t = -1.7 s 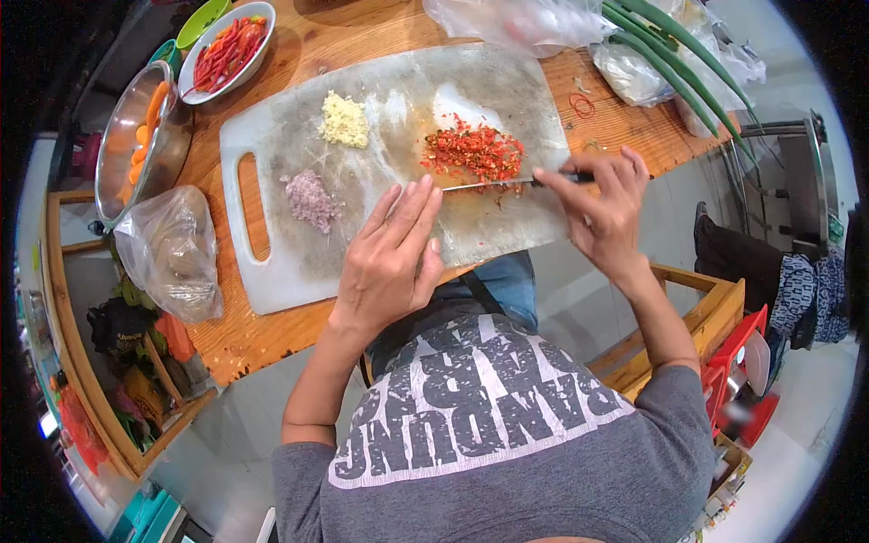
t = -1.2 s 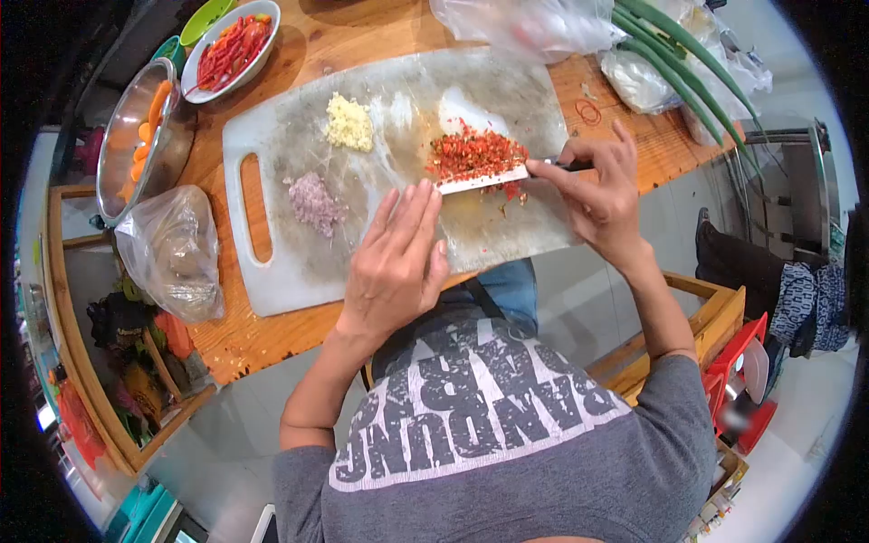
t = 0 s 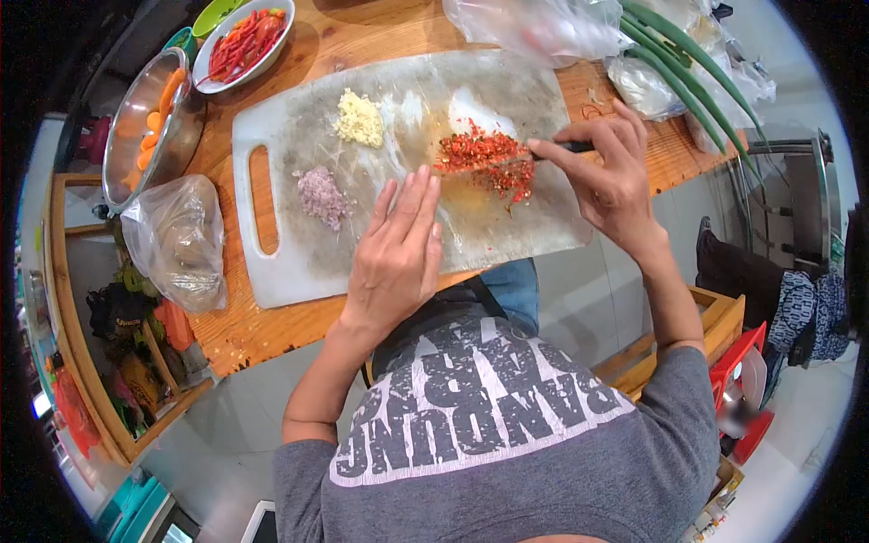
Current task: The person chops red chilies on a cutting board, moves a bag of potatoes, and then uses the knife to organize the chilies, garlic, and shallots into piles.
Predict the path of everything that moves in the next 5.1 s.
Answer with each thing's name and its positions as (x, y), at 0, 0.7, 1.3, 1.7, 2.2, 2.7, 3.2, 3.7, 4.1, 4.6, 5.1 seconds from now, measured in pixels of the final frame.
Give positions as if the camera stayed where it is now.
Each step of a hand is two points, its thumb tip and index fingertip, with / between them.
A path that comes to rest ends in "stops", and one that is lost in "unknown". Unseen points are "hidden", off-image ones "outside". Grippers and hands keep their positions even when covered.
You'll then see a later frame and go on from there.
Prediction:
black-handled kitchen knife: (513, 159) (517, 165) (532, 195) (531, 206) (523, 166) (491, 114) (530, 162) (520, 167) (512, 173) (511, 158) (494, 195)
right hand: (565, 160)/(530, 142) (576, 167)/(541, 150) (587, 217)/(557, 189) (575, 225)/(551, 198) (569, 175)/(539, 151) (541, 114)/(507, 99) (583, 168)/(551, 144) (576, 188)/(546, 155) (565, 194)/(541, 163) (566, 187)/(548, 157) (554, 217)/(532, 185)

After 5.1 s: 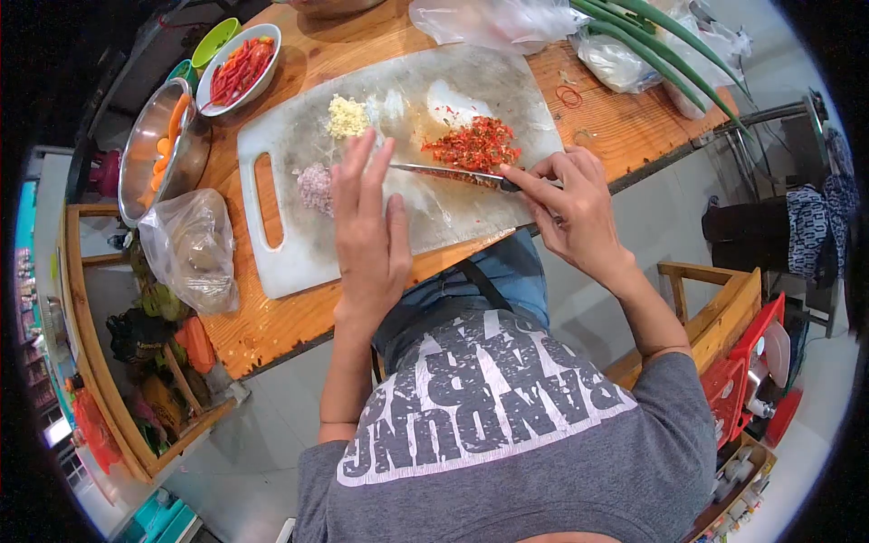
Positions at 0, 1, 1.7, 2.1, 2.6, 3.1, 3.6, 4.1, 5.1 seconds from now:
black-handled kitchen knife: (475, 175) (496, 136) (498, 140) (500, 152) (500, 130) (497, 133) (508, 146) (498, 126) (539, 189)
pile of chopped red chilies: (474, 145) (479, 146) (479, 146) (479, 146) (479, 146) (479, 146) (479, 146) (478, 155) (467, 165)
left hand: (390, 198)/(390, 139) (444, 177)/(416, 117) (427, 165)/(426, 124) (427, 168)/(426, 129) unknown
right hand: (538, 190)/(508, 159) (550, 154)/(517, 125) (544, 157)/(508, 131) (542, 174)/(509, 143) (543, 151)/(509, 125) (539, 146)/(508, 117) (549, 169)/(522, 142) (543, 135)/(514, 112) (580, 167)/(553, 159)

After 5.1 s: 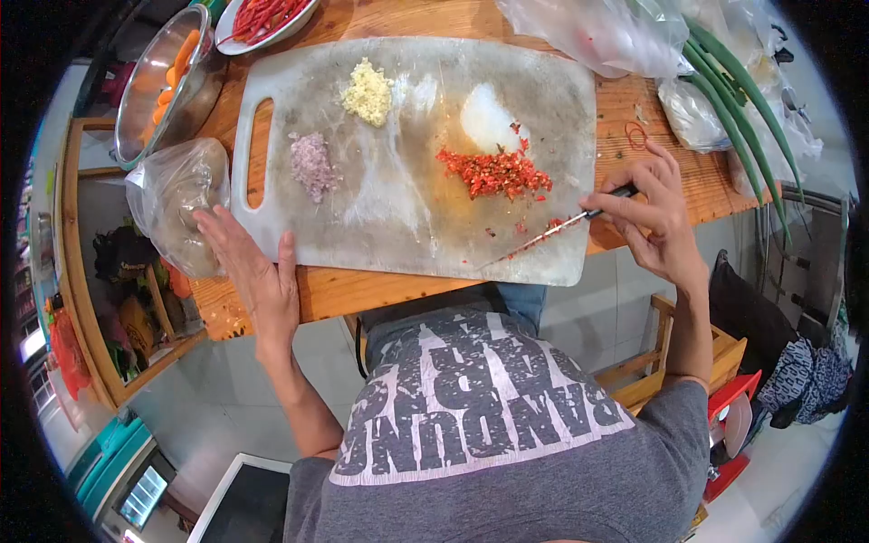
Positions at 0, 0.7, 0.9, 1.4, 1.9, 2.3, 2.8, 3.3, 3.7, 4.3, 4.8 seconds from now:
black-handled kitchen knife: (565, 225) (564, 222) (547, 178) (548, 164) stops
left hand: (286, 231)/(215, 203) (276, 231)/(211, 208) (275, 233)/(212, 211) (621, 456)/(678, 424) (190, 371)/(181, 334) (174, 400)/(151, 431) (177, 440)/(165, 446) (174, 410)/(159, 404) (161, 413)/(141, 407) (180, 303)/(213, 253) (459, 292)/(497, 268)
right hand: (614, 213)/(589, 198) (612, 204)/(588, 189) (599, 178)/(571, 159) (613, 200)/(611, 148) (522, 431)/(509, 403) (457, 405)/(421, 385) (349, 383)/(317, 358) unknown

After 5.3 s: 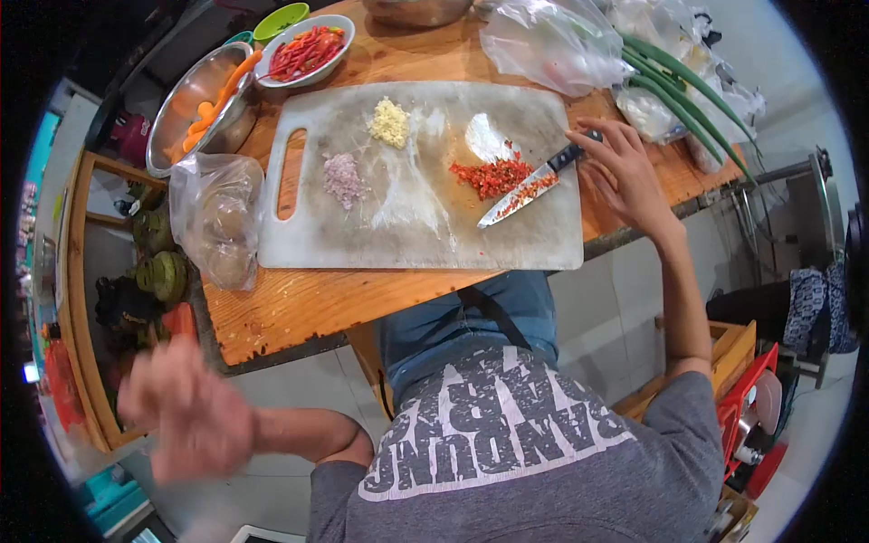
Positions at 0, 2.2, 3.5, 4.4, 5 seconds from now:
black-handled kitchen knife: (540, 178) (503, 132) (504, 247) (525, 220) (526, 173)
right hand: (595, 163)/(573, 130) (543, 137)/(538, 116) (555, 261)/(548, 237) (567, 253)/(561, 221) (572, 205)/(564, 173)

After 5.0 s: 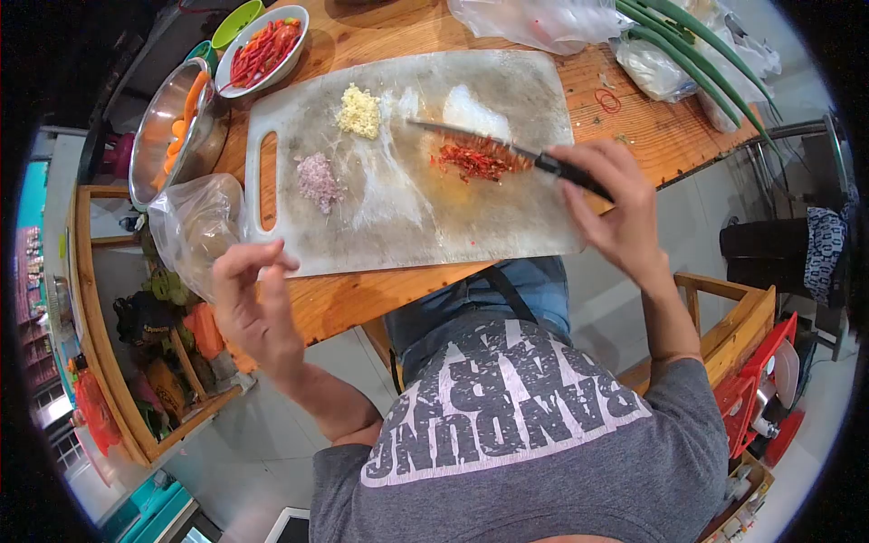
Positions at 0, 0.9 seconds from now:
black-handled kitchen knife: (513, 151) (505, 175)
left hand: (266, 264)/(266, 245) (359, 207)/(356, 174)
right hand: (569, 184)/(556, 150) (569, 197)/(544, 167)

